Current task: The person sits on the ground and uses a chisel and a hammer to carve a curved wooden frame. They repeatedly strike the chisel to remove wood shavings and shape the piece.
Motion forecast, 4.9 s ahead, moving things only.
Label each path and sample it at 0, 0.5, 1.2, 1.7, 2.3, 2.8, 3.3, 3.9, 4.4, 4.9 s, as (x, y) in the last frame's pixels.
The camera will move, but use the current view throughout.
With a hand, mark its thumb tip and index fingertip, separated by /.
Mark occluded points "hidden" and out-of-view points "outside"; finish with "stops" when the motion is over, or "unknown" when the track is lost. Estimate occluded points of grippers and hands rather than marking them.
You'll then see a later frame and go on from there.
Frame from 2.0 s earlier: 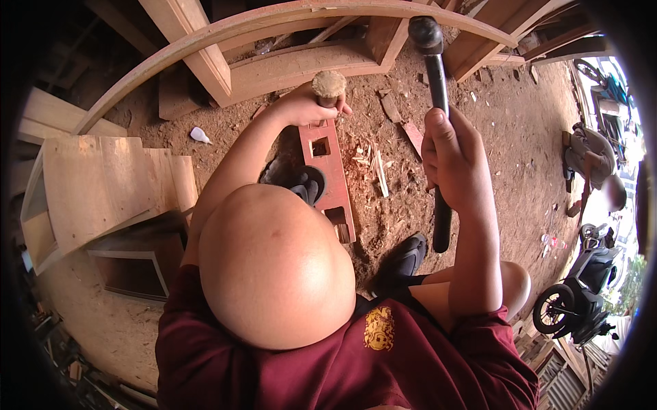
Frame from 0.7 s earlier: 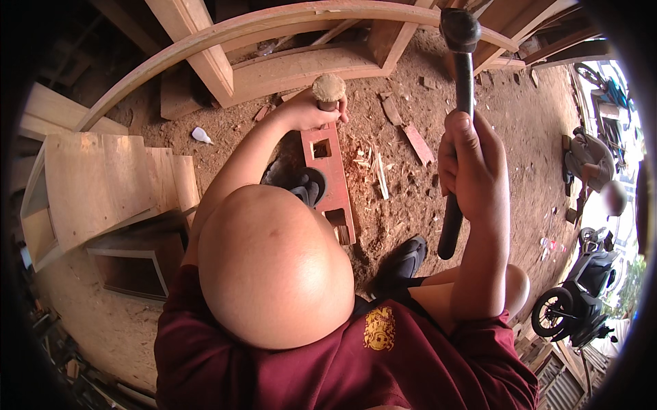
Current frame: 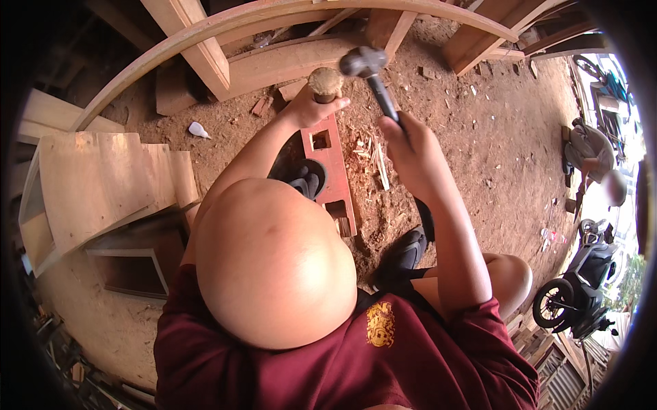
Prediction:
black-handled ball-peen hammer: (394, 121) (424, 116) (436, 105) (386, 118) (412, 113) (415, 113) (374, 113) (414, 114) (420, 104) (377, 108)
wooden-handled chisel: (324, 94) (307, 79) (317, 84) (320, 90) (305, 81) (308, 82) (326, 96) (307, 81) (312, 83) (320, 90)
left hand: (348, 105)/(336, 105) (328, 76)/(319, 90) (339, 86)/(325, 95) (341, 91)/(335, 93) (327, 79)/(316, 92) (330, 81)/(319, 93) (345, 96)/(342, 88) (328, 81)/(321, 89) (331, 84)/(317, 96) (340, 93)/(331, 97)
right hand: (383, 124)/(391, 136) (417, 109)/(415, 134) (424, 100)/(417, 124) (374, 121)/(385, 135) (405, 105)/(403, 129) (408, 107)/(406, 133) (364, 118)/(377, 119) (407, 106)/(407, 130) (409, 98)/(409, 123) (367, 110)/(380, 122)

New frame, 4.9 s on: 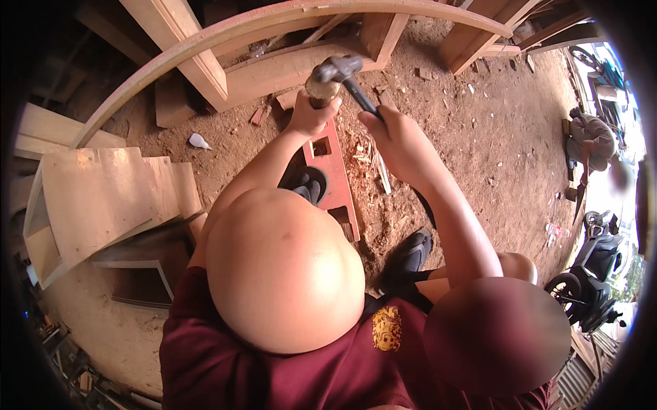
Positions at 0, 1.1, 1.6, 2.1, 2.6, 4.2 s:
black-handled ball-peen hammer: (377, 115) (412, 114) (496, 80) (415, 89) (394, 140) (466, 80)
wooden-handled chisel: (320, 97) (302, 87) (308, 92) (323, 98) (289, 96) (307, 96)
left hand: (340, 100)/(331, 104) (323, 88)/(315, 95) (329, 93)/(315, 104) (341, 100)/(333, 103) (307, 87)/(300, 98) (328, 98)/(318, 104)
right hand: (366, 117)/(380, 128) (403, 108)/(403, 137) (505, 50)/(469, 87) (401, 89)/(401, 111) (386, 131)/(387, 150) (474, 69)/(441, 104)

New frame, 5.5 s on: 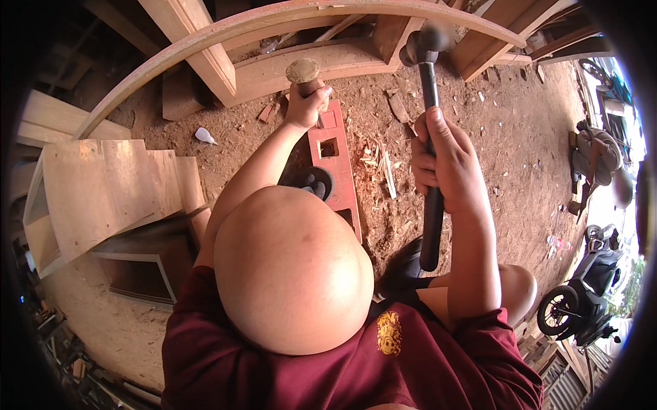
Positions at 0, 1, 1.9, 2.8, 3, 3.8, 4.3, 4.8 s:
black-handled ball-peen hammer: (433, 123) (428, 115) (399, 126) (509, 94) (527, 104) (451, 117) (391, 119) (451, 118)
wooden-handled chisel: (308, 90) (313, 87) (320, 97) (321, 92) (326, 92) (319, 89) (341, 99) (317, 85)
left hand: (328, 87)/(319, 100) (333, 86)/(325, 97) (342, 98)/(333, 99) (342, 93)/(333, 102) (347, 96)/(330, 104) (340, 88)/(333, 100) (358, 100)/(349, 100) (338, 83)/(329, 97)
right hand: (435, 110)/(428, 142) (428, 96)/(422, 128) (390, 117)/(392, 139) (523, 61)/(491, 90) (511, 49)/(483, 64) (452, 98)/(443, 128) (386, 114)/(398, 126) (450, 101)/(442, 130)

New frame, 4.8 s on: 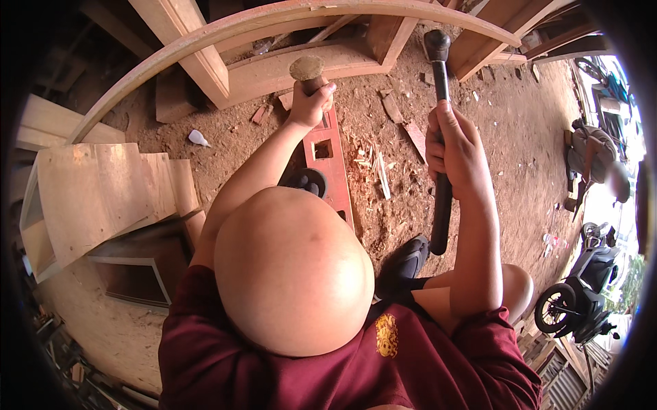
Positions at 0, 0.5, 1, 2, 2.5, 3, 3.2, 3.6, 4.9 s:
black-handled ball-peen hammer: (445, 118) (536, 99) (412, 124) (404, 107) (437, 127) (448, 128) (451, 127) (495, 129) (488, 124)
wooden-handled chisel: (310, 86) (325, 88) (312, 87) (337, 88) (308, 89) (319, 93) (321, 97) (353, 100) (325, 92)
left hand: (330, 84)/(322, 98) (347, 92)/(334, 102) (336, 86)/(326, 97) (357, 96)/(345, 98) (329, 84)/(325, 95) (334, 101)/(334, 95) (338, 105)/(338, 103) (361, 114)/(354, 113) (342, 102)/(338, 100)
right hand: (444, 101)/(436, 131) (554, 69)/(514, 88) (408, 108)/(405, 133) (387, 106)/(399, 113) (431, 113)/(427, 135) (446, 105)/(440, 132) (451, 103)/(443, 129) (505, 99)/(477, 117) (496, 104)/(478, 140)

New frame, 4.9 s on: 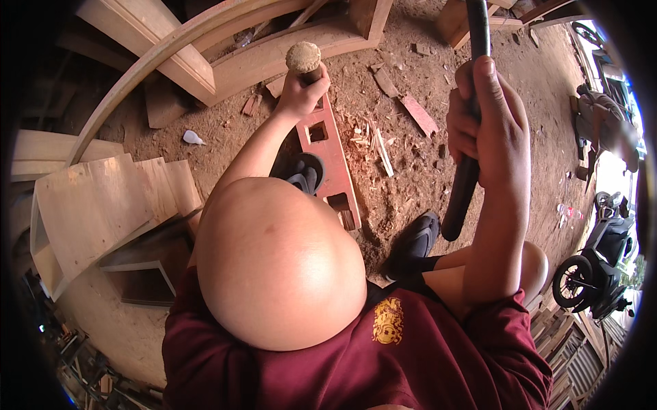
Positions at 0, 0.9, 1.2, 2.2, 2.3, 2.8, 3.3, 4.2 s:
black-handled ball-peen hammer: (478, 82) (501, 79) (496, 79) (523, 183) (519, 165) (527, 129) (502, 98) (469, 145)
wooden-handled chisel: (309, 74) (294, 79) (285, 84) (301, 69) (293, 73) (308, 91) (415, 59) (479, 74)
left hand: (328, 81)/(324, 80) (314, 85)/(310, 83) (308, 89)/(303, 87) (319, 69)/(311, 68) (314, 77)/(304, 74) (312, 115)/(306, 103) (425, 73)/(420, 65) (518, 84)/(508, 77)
right hand: (484, 58)/(469, 102) (515, 48)/(483, 84) (507, 50)/(477, 85) (539, 139)/(528, 161) (540, 129)/(528, 143) (546, 121)/(542, 120) (515, 78)/(514, 82) (482, 132)/(488, 115)

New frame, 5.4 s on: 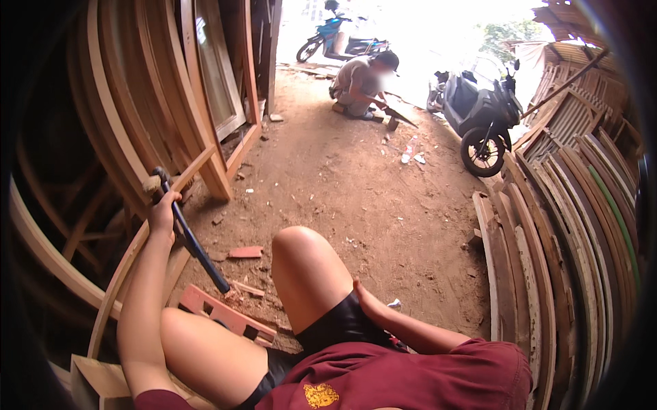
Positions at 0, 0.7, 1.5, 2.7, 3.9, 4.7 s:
black-handled ball-peen hammer: (187, 231) (174, 237) (172, 246) stops
wooden-handled chisel: (161, 205) (153, 214) (145, 219) (140, 226) stops
left hand: (174, 192)/(173, 196) (165, 200)/(164, 207) (161, 205)/(155, 201) (151, 210)/(152, 213) stops
right hand: (359, 277)/(343, 280) (338, 204)/(287, 191) (259, 253)/(264, 206) (260, 259)/(257, 261) (259, 258)/(255, 263) (280, 290)/(283, 278)

